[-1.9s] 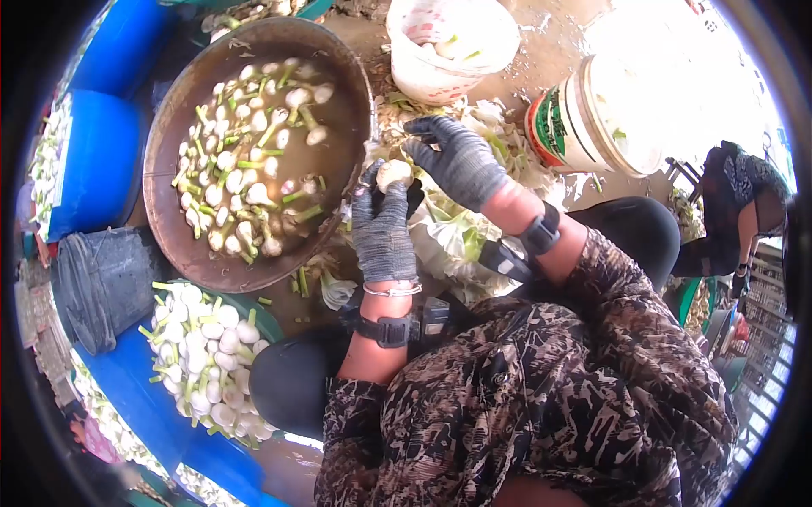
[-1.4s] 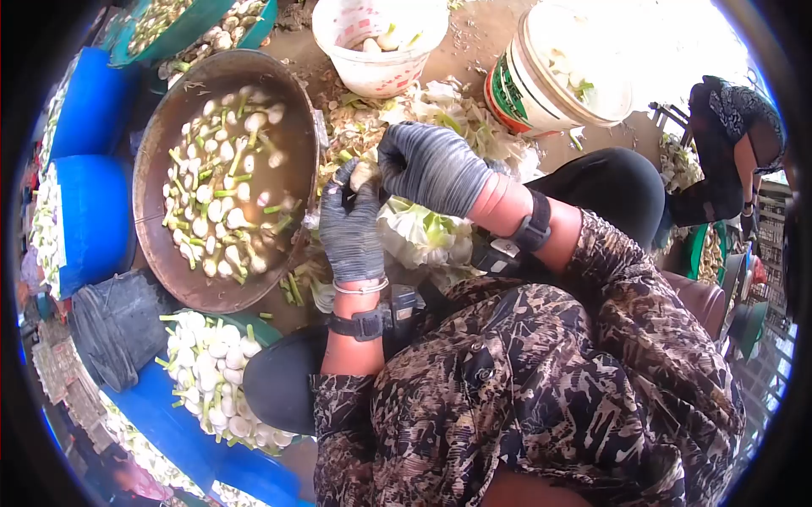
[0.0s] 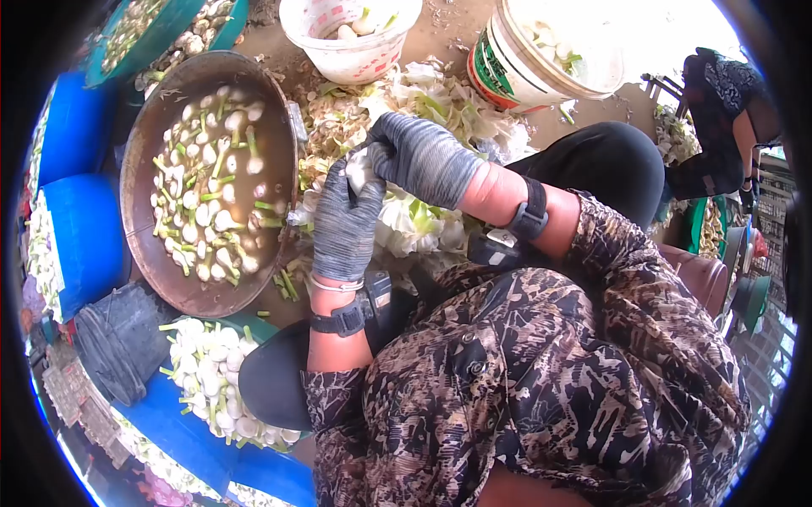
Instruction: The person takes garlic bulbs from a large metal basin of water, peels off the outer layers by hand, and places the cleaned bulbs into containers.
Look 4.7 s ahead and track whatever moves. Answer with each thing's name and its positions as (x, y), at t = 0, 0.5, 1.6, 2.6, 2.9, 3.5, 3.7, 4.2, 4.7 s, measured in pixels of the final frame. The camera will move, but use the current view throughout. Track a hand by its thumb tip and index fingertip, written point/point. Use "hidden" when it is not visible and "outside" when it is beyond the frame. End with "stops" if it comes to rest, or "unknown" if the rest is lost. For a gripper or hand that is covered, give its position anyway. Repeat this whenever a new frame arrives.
small white garlic bulb with stem: (359, 169) (329, 169) hidden hidden hidden hidden hidden hidden hidden
large white garlic bulb with green stem: hidden hidden (225, 166) (317, 166) (336, 165) (323, 174) (329, 178) (345, 195) (345, 184)
left hand: (376, 175)/(364, 145) (320, 159)/(331, 142) (264, 219)/(243, 204) (318, 181)/(301, 166) (340, 170)/(322, 158) (295, 184)/(321, 161) (321, 184)/(338, 161) (367, 206)/(346, 171) (365, 207)/(323, 160)
right hand: (373, 156)/(378, 144) (414, 196)/(411, 185) (225, 167)/(231, 154) (341, 153)/(346, 137) (364, 142)/(370, 136) (368, 126)/(360, 99) (354, 166)/(353, 150) (357, 174)/(359, 150) (359, 181)/(354, 176)

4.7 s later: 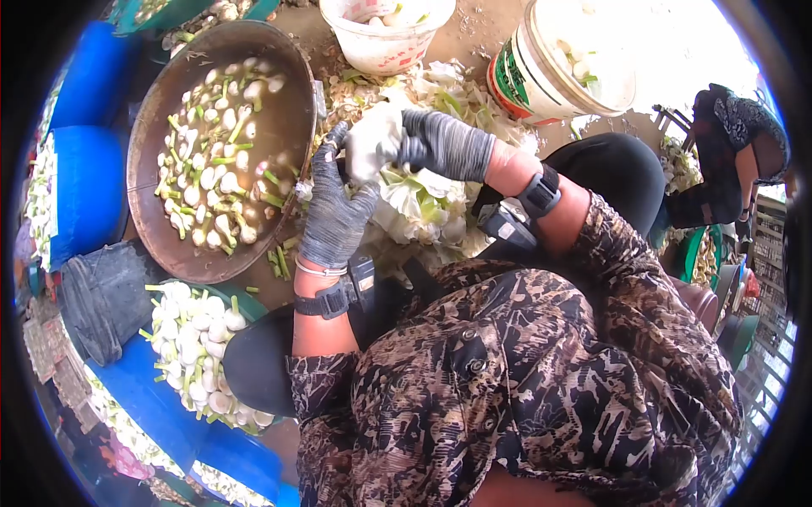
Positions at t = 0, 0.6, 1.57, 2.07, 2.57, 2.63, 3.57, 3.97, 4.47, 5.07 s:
white garlic bulb with green stem: hidden hidden hidden (259, 147) (339, 131) (344, 129) (337, 140) (341, 138) (381, 138) (348, 155)
left hand: (380, 176)/(347, 126) (358, 164)/(357, 125) (262, 178)/(249, 161) (247, 183)/(250, 174) (337, 141)/(332, 123) (342, 140)/(335, 121) (329, 144)/(337, 123) (345, 145)/(336, 123) (346, 153)/(344, 122) (361, 156)/(361, 126)
right hand: (381, 146)/(375, 144) (425, 130)/(436, 122) (261, 144)/(267, 135) (269, 159)/(244, 131) (372, 135)/(351, 91) (384, 128)/(375, 96) (391, 93)/(390, 78) (369, 125)/(371, 115) (407, 97)/(405, 97) (368, 140)/(370, 129)

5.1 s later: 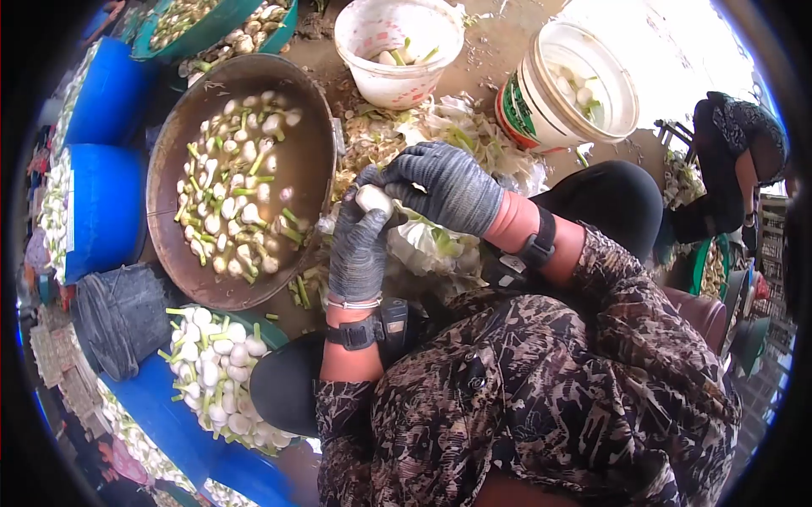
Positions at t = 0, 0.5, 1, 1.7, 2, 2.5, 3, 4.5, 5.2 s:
white garlic bulb with green stem: (373, 199) (385, 204) (378, 202) (388, 194) (391, 182) (376, 164) hidden hidden hidden
small white garlic bulb with green stem: hidden hidden hidden hidden hidden hidden hidden (283, 226) (332, 214)
left hand: (386, 201)/(383, 171) (396, 204)/(382, 176) (394, 211)/(361, 167) (387, 203)/(375, 164) (372, 197)/(372, 155) (380, 178)/(364, 146) (388, 185)/(379, 163) (300, 227)/(286, 211) (342, 217)/(316, 195)
right hand: (392, 186)/(393, 176) (403, 192)/(407, 184) (376, 192)/(377, 189) (396, 160)/(390, 169) (411, 134)/(412, 142) (425, 186)/(419, 148) (572, 36)/(601, 25) (250, 216)/(269, 224) (351, 193)/(361, 181)

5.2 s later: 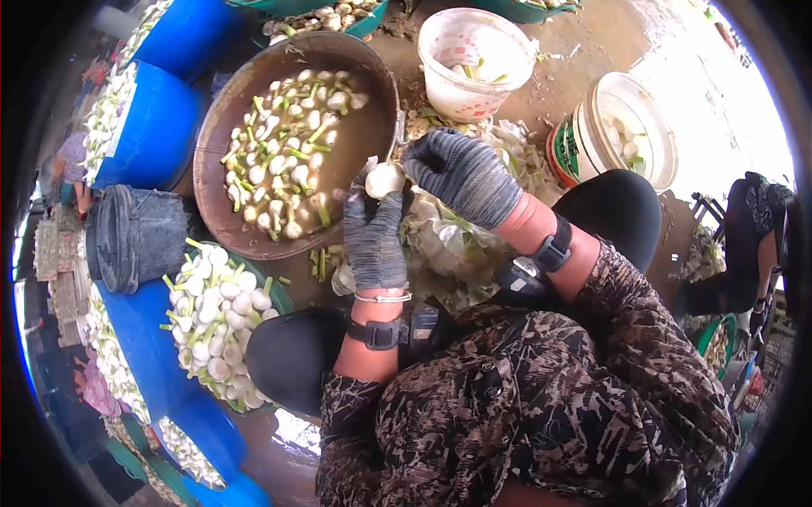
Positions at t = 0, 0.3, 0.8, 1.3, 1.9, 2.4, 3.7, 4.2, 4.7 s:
small white garlic bulb with green stem: (384, 181) (395, 170) (416, 165) (461, 184) (483, 185) (434, 194) hidden hidden hidden
pink-tinged garlic bulb: (337, 194) (337, 194) (337, 194) (337, 194) (337, 194) (337, 194) hidden (386, 184) (408, 193)
left hand: (393, 187)/(375, 162) (406, 170)/(400, 156) (406, 164)/(418, 142) (476, 190)/(462, 154) (496, 201)/(492, 168) (418, 172)/(425, 158) (332, 203)/(328, 188) (368, 195)/(343, 179) (393, 194)/(400, 181)
right hand: (410, 163)/(420, 158) (420, 159)/(429, 156) (476, 139)/(476, 145) (481, 182)/(487, 173) (495, 183)/(500, 175) (458, 200)/(460, 205) (329, 196)/(330, 183) (359, 143)/(374, 187) (433, 172)/(437, 170)

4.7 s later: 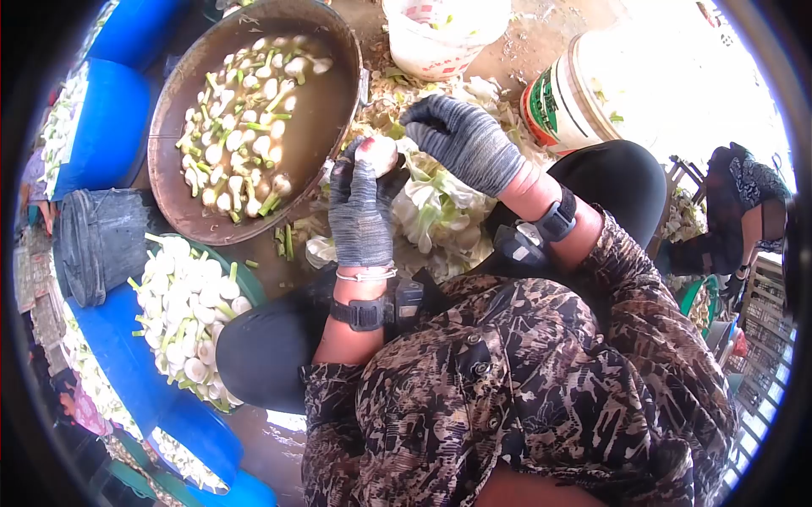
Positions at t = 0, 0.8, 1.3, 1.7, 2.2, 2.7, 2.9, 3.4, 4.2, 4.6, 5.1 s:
pink-tinged garlic bulb: (377, 153) (406, 144) (414, 138) (437, 142) (426, 142) (415, 144) (417, 150) (427, 160) (427, 174) (423, 153) (421, 146)
left hand: (361, 152)/(368, 138) (419, 141)/(409, 128) (423, 133)/(412, 116) (444, 137)/(436, 114) (452, 147)/(434, 123) (438, 151)/(417, 118) (445, 154)/(424, 118) (439, 175)/(424, 121) (439, 171)/(427, 140) (455, 155)/(439, 122) (398, 127)/(418, 119)
right hand: (408, 123)/(411, 123) (443, 130)/(450, 126) (470, 119)/(468, 107) (501, 91)/(502, 91) (474, 142)/(475, 130) (457, 138)/(462, 133) (466, 116)/(472, 117) (459, 155)/(452, 139) (458, 158)/(457, 147) (450, 139)/(452, 150) (445, 151)/(444, 169)

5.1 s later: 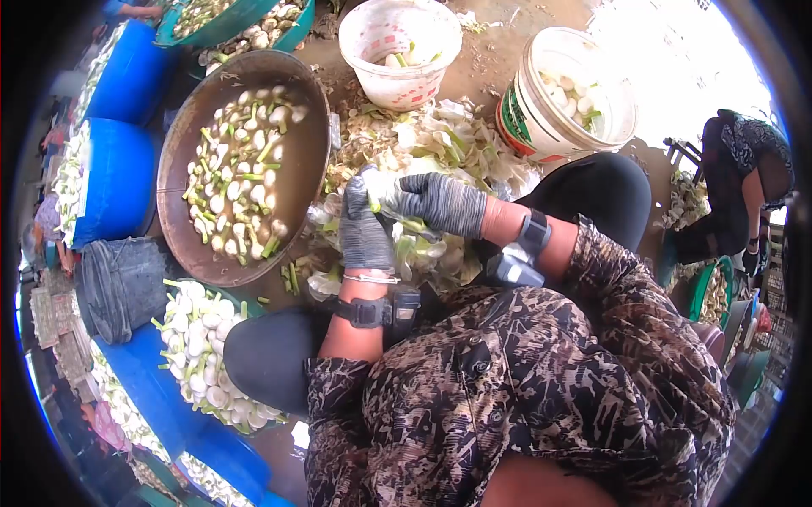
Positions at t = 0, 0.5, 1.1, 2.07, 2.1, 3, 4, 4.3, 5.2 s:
pink-tinged garlic bulb: (378, 188) (332, 186) (572, 55) hidden hidden hidden hidden hidden hidden
large cream garlic bulb: hidden hidden hidden (297, 135) (299, 133) (340, 188) (357, 171) (367, 171) (401, 192)
left hand: (350, 177)/(371, 164) (318, 168)/(341, 163) (348, 197)/(342, 183) (295, 208)/(300, 198) (298, 209)/(302, 199) (339, 191)/(327, 176) (356, 174)/(363, 160) (362, 173)/(373, 160) (414, 202)/(390, 156)
right hand: (389, 194)/(395, 208) (439, 248)/(442, 229) (551, 56)/(564, 40) (311, 149)/(308, 144) (310, 145)/(304, 140) (365, 173)/(368, 163) (402, 138)/(403, 133) (405, 157)/(397, 139) (407, 156)/(412, 146)

